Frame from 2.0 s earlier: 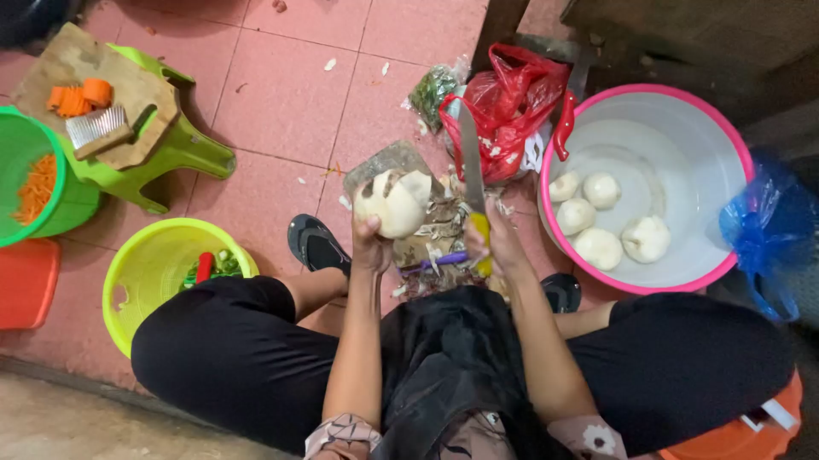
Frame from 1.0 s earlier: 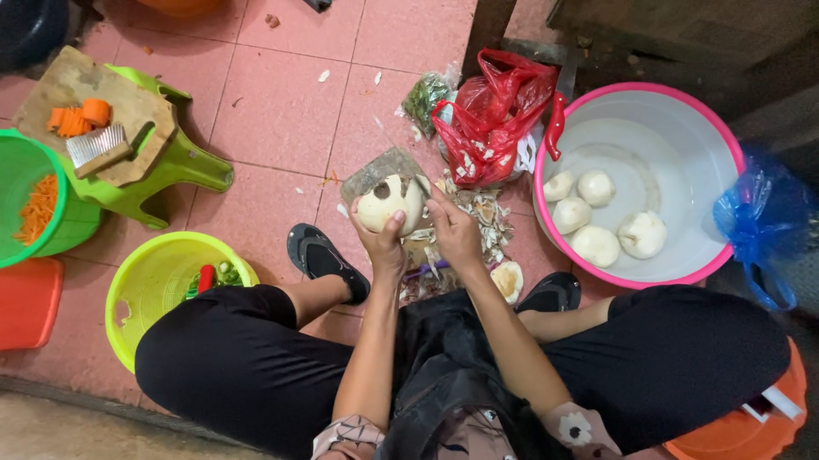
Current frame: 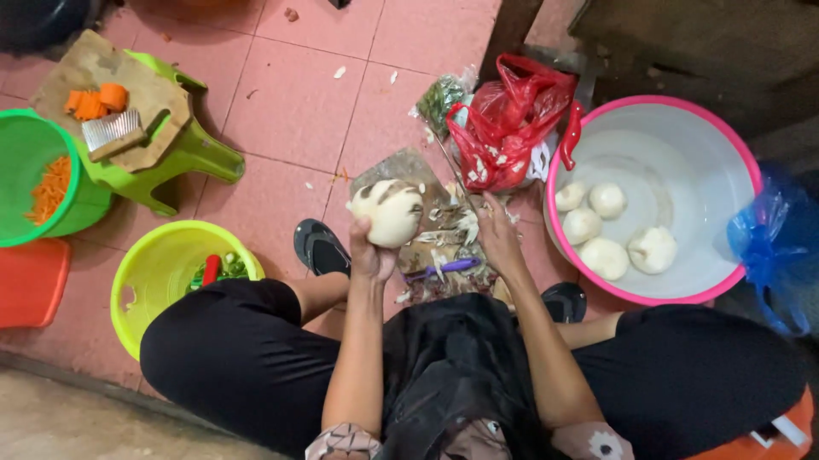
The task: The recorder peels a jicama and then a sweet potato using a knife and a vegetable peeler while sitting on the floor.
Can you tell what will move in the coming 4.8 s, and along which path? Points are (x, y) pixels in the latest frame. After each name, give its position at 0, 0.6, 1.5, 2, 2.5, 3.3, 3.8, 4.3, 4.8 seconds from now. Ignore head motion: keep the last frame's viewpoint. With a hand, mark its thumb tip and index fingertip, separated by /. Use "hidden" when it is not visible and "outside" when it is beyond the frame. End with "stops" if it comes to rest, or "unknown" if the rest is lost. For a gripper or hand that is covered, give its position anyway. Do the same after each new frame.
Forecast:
round white jicama: (388, 212) (403, 216) (422, 227) (392, 226) (394, 224) (380, 226) (387, 212) (404, 217) (392, 217)
yellow-handled knife: (459, 183) (441, 235) (477, 173) (456, 200) (463, 230) (501, 167) (474, 186) (472, 182) (468, 211)
left hand: (364, 212)/(379, 186) (416, 227)/(398, 196) (399, 241)/(413, 204) (360, 223)/(385, 197) (361, 230)/(384, 204) (342, 234)/(398, 194) (350, 220)/(412, 199) (361, 206)/(405, 200) (363, 204)/(389, 201)
right hand: (481, 214)/(484, 195) (435, 251)/(430, 217) (468, 186)/(459, 182) (440, 239)/(439, 189) (426, 249)/(419, 213) (512, 189)/(497, 190) (470, 217)/(473, 190) (470, 218)/(467, 192) (477, 241)/(494, 224)

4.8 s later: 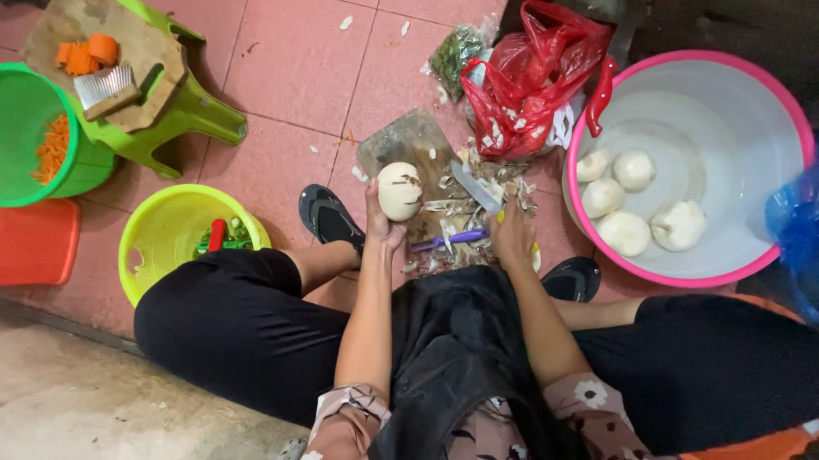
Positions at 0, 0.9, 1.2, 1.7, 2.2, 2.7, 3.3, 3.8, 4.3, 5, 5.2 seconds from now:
round white jicama: (399, 190) (388, 185) (409, 179) (427, 192) (413, 188) (431, 189) (427, 195) (435, 201) (453, 230) (436, 231) (441, 212)
yellow-handled knife: (484, 195) (497, 227) stops
purple vegetable peeler: (452, 239) (452, 186) (458, 182) (465, 201) (487, 202) (511, 180) (469, 205) (467, 221) (543, 181) (524, 194) (533, 186)
left hand: (369, 177)/(397, 173) (349, 182)/(385, 163) (409, 195)/(391, 151) (436, 207)/(412, 167) (377, 187)/(421, 175) (436, 208)/(417, 168) (433, 210)/(415, 169) (423, 218)/(426, 179) (432, 246)/(453, 196) (417, 250)/(439, 201) (431, 242)/(431, 184)
right hand: (490, 215)/(509, 197) (458, 213)/(460, 201) (477, 204)/(480, 183) (461, 201)/(473, 186) (472, 203)/(479, 191) (496, 187)/(502, 185) (465, 201)/(474, 189) (459, 213)/(471, 198) (531, 181)/(534, 176) (513, 191)/(523, 183) (522, 190)/(532, 185)

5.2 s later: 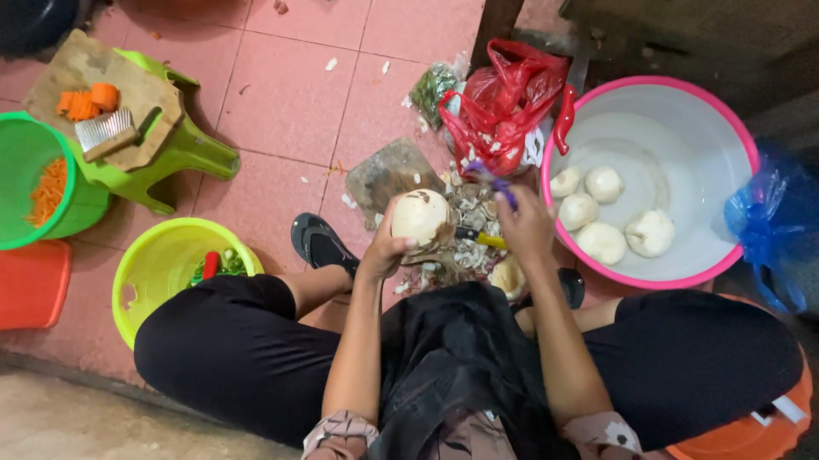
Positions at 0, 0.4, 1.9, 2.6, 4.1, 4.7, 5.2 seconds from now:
round white jicama: (422, 221) (416, 216) (415, 209) (414, 214) (406, 209) stops
purple vegetable peeler: (495, 183) (429, 217) (448, 201) (470, 191) (428, 195) (446, 182) (434, 198)
left hand: (414, 248)/(413, 197) (423, 233)/(408, 194) (440, 231)/(397, 186) (437, 237)/(401, 191) (425, 207)/(391, 198) (422, 210)/(392, 201) (404, 208)/(394, 201)
right hand: (496, 200)/(506, 196) (435, 227)/(442, 214) (454, 217)/(462, 206) (479, 205)/(483, 196) (432, 211)/(441, 205) (449, 197)/(458, 196) (437, 211)/(446, 200)

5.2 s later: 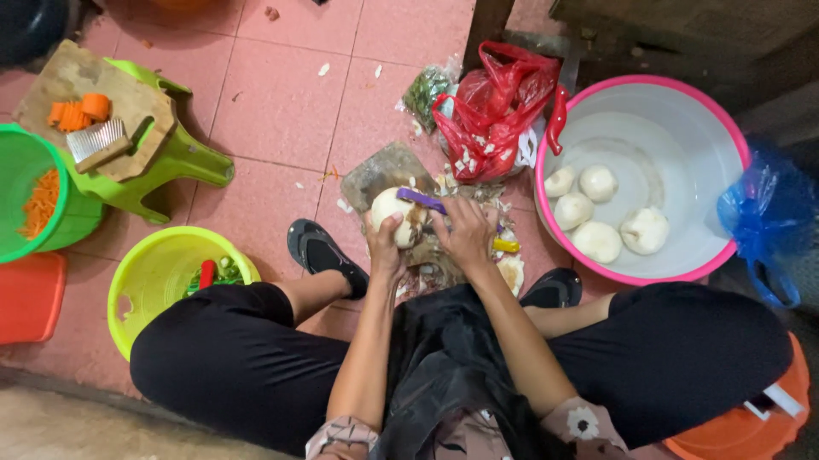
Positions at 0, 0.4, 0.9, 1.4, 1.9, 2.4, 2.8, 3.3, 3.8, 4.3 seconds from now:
round white jicama: (398, 216) (393, 216) (390, 208) (386, 212) (391, 218) (400, 222) (394, 220) (393, 216) (405, 228) (420, 225)
purple vegetable peeler: (425, 201) (424, 200) (410, 202) (409, 195) (441, 179) (423, 207) (456, 183) (414, 183) (428, 183) (464, 204)
left hand: (396, 212)/(386, 205) (395, 219)/(380, 201) (406, 216)/(369, 197) (409, 218)/(367, 202) (389, 221)/(376, 203) (402, 233)/(392, 200) (394, 241)/(381, 189) (411, 232)/(372, 197) (405, 238)/(393, 201) (419, 241)/(405, 192)
right hand: (429, 213)/(438, 202) (430, 214)/(439, 207) (415, 217)/(425, 212) (416, 211)/(426, 213) (447, 194)/(455, 189) (428, 216)/(425, 204) (440, 199)/(471, 160) (426, 203)/(436, 192) (443, 199)/(450, 187) (430, 229)/(432, 195)

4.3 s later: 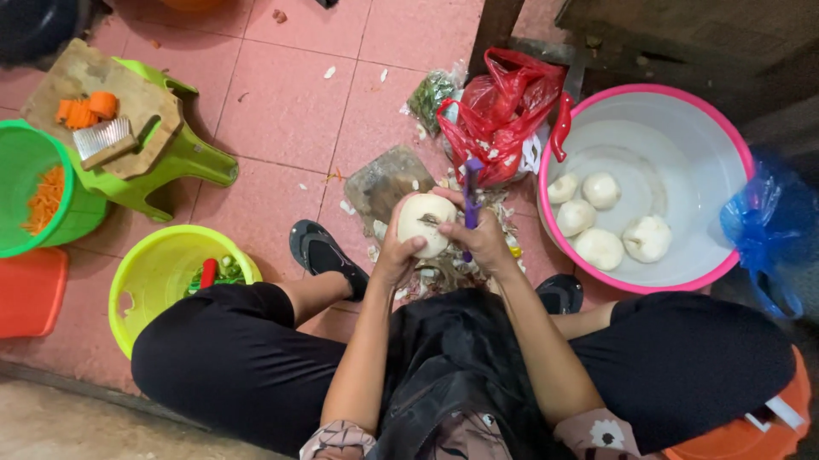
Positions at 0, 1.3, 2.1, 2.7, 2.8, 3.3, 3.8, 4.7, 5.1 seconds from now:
round white jicama: (426, 224) (401, 211) (406, 209) (415, 221) (416, 221) (427, 228) (400, 214) (414, 213) (409, 213)
purple vegetable peeler: (471, 204) (479, 197) (449, 201) (441, 213) (441, 215) (464, 184) (421, 210) (458, 191) (432, 214)
left hand: (425, 240)/(412, 191) (397, 213)/(391, 192) (385, 215)/(388, 187) (411, 225)/(405, 204) (416, 226)/(411, 203) (429, 243)/(415, 201) (393, 219)/(389, 198) (410, 242)/(400, 203) (417, 216)/(390, 194)
right hand: (437, 228)/(440, 194) (480, 215)/(490, 210) (452, 218)/(462, 209) (449, 226)/(457, 212) (450, 227)/(457, 212) (472, 198)/(478, 192) (430, 226)/(439, 212) (434, 214)/(441, 192) (439, 230)/(449, 214)

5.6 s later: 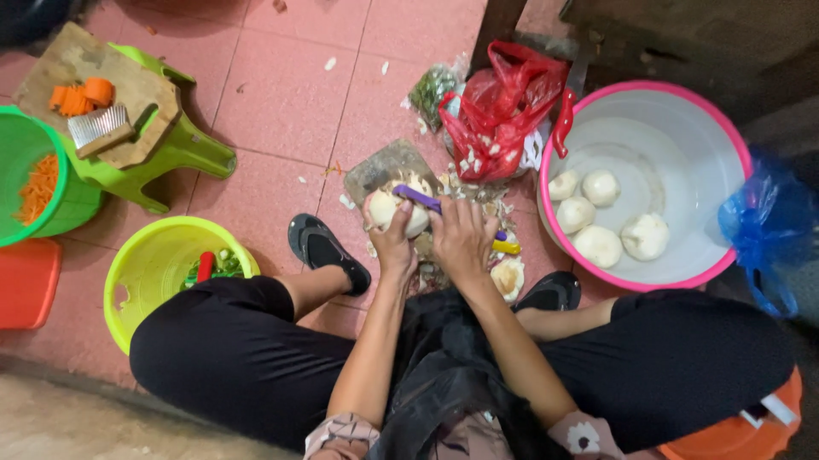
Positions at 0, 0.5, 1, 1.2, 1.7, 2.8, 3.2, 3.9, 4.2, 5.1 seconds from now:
round white jicama: (395, 210) (398, 209) (386, 209) (391, 208) (396, 205) (403, 212) (390, 213) (406, 215) (415, 207) (394, 213)
yellow-handled knife: (502, 247) (502, 247) (502, 247) (502, 247) (502, 247) (502, 247) (453, 226) (395, 202) (363, 250) (370, 247)
purple vegetable peeler: (421, 198) (438, 191) (501, 188) (443, 196) (428, 202) (444, 227) (445, 259) stops
left hand: (406, 202)/(375, 193) (406, 208)/(382, 196) (384, 209)/(368, 196) (398, 214)/(370, 195) (406, 219)/(375, 184) (379, 200)/(402, 197) (352, 193)/(395, 190) (410, 233)/(400, 195) (417, 240)/(405, 189) (430, 237)/(385, 188)
right hand: (427, 213)/(438, 199) (447, 209)/(456, 198) (502, 205)/(513, 193) (447, 209)/(455, 199) (443, 214)/(450, 200) (437, 251)/(451, 231) (478, 251)/(480, 239) (450, 249)/(451, 209) (445, 259)/(436, 211) (429, 237)/(422, 210)

